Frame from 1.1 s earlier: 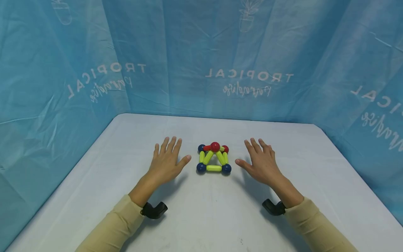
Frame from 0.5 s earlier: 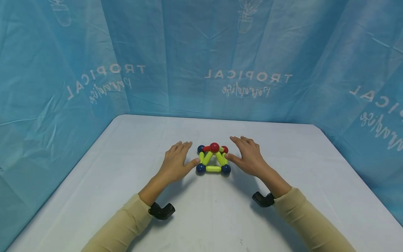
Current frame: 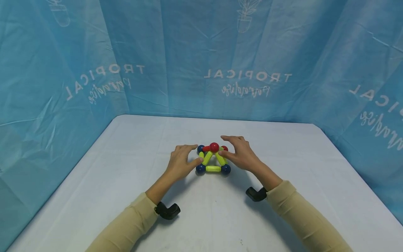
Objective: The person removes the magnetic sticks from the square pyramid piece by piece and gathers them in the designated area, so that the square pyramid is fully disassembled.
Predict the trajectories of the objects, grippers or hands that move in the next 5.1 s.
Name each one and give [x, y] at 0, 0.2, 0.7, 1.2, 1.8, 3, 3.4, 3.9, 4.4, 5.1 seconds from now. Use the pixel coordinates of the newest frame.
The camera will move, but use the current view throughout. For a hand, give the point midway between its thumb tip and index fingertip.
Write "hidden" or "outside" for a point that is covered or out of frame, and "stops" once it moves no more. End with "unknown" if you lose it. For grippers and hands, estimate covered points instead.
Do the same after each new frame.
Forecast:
left hand: [196, 152] [198, 153] [201, 155] [204, 157] [205, 158] [201, 160] [201, 163] [205, 167] [211, 172] [211, 169]
right hand: [215, 145] [212, 145] [209, 145] [207, 146] [207, 147] [210, 145] [211, 145] [211, 145] [212, 148] [214, 149]

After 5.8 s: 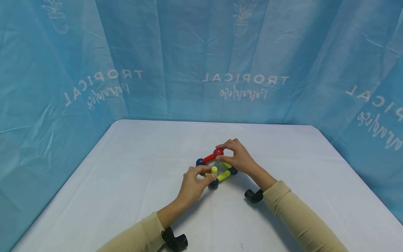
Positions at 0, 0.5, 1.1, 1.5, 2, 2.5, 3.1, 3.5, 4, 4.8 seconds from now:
red magnetic stick: [209, 158] [209, 159] [210, 158] [208, 161] [208, 163] [202, 162] [201, 168] [206, 174] [208, 176] [207, 177]
left hand: [210, 171] [199, 156] [208, 159] [206, 162] [206, 164] [199, 162] [199, 169] [203, 175] [204, 176] [203, 154]

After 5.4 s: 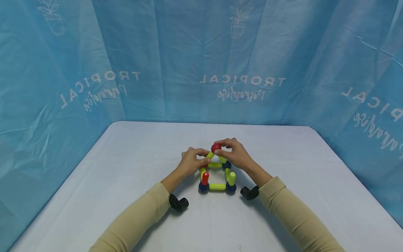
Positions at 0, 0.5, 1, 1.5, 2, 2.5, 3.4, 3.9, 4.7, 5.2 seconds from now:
magnetic stick-and-ball structure: [217, 176] [216, 177] [216, 177] [215, 177] [215, 179] [207, 181] [195, 176] stops
red magnetic ball: [216, 148] [216, 149] [218, 148] [221, 147] [221, 146] [223, 147] [229, 158] [226, 163] stops
lime green magnetic stick: [210, 156] [210, 156] [206, 155] [200, 157] [197, 161] [188, 163] [180, 156] [178, 153] stops
red magnetic stick: [205, 178] [206, 179] [205, 179] [205, 181] [207, 185] [199, 187] [183, 180] [176, 176] hidden hidden
left hand: [207, 157] [206, 157] [202, 155] [197, 158] [194, 162] [186, 164] [177, 156] [174, 154] [202, 138] [212, 147]
right hand: [210, 148] [210, 148] [211, 147] [215, 146] [216, 146] [217, 146] [224, 158] [222, 164] stops

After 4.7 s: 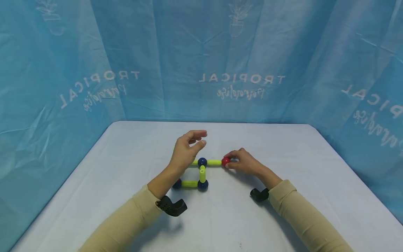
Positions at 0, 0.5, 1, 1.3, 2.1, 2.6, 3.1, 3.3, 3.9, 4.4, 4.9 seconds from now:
red magnetic ball: [225, 162] [226, 163] [226, 162] [226, 162] [232, 161] [231, 147] [227, 137] stops
left hand: [201, 137] [212, 146] [211, 160] [210, 162] [209, 163] [206, 163] [206, 164] [206, 164] [208, 164] [204, 152] [177, 149]
right hand: [220, 162] [221, 162] [221, 162] [220, 162] [226, 161] [226, 147] [223, 137] [223, 136] [230, 140] [217, 156] [196, 161]

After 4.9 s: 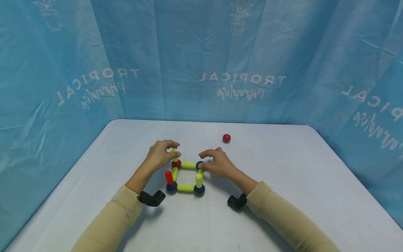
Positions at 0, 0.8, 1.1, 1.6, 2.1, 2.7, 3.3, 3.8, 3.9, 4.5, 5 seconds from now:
magnetic stick-and-ball structure: [187, 177] [192, 180] [210, 184] [224, 186] [224, 186] [221, 185] [220, 186] [220, 186] [221, 187] [219, 188] [226, 190]
lime green magnetic stick: [174, 155] [180, 157] [196, 161] [208, 164] [198, 171] [196, 171] [183, 163] [184, 143] stops
red magnetic stick: [169, 177] [175, 180] [194, 185] [212, 188] [211, 189] [207, 187] [207, 188] [206, 189] [207, 189] [205, 190] [208, 184]
left hand: [176, 149] [180, 153] [196, 157] [205, 160] [192, 170] [192, 170] [179, 163] [179, 143] [180, 142] [180, 140] [171, 134]
right hand: [195, 161] [192, 167] [207, 171] [219, 173] [209, 170] [203, 169] [202, 170] [202, 171] [202, 171] [201, 172] [213, 171]

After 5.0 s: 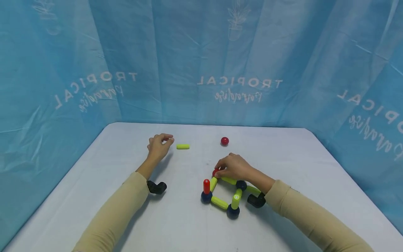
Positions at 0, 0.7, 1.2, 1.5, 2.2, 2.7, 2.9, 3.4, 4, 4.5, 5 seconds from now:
red magnetic stick: [207, 186] [207, 177] [207, 177] [207, 175] [195, 180] [194, 181] [194, 181] [193, 180] [180, 151] [184, 150] [184, 151]
left hand: [169, 137] [184, 159] [202, 173] [206, 174] [188, 180] [190, 181] [191, 181] [188, 180] [177, 152] [180, 150] [176, 144]
right hand: [211, 173] [226, 182] [207, 183] [207, 184] [209, 182] [201, 180] [200, 180] [199, 179] [201, 179] [201, 179] [210, 176]

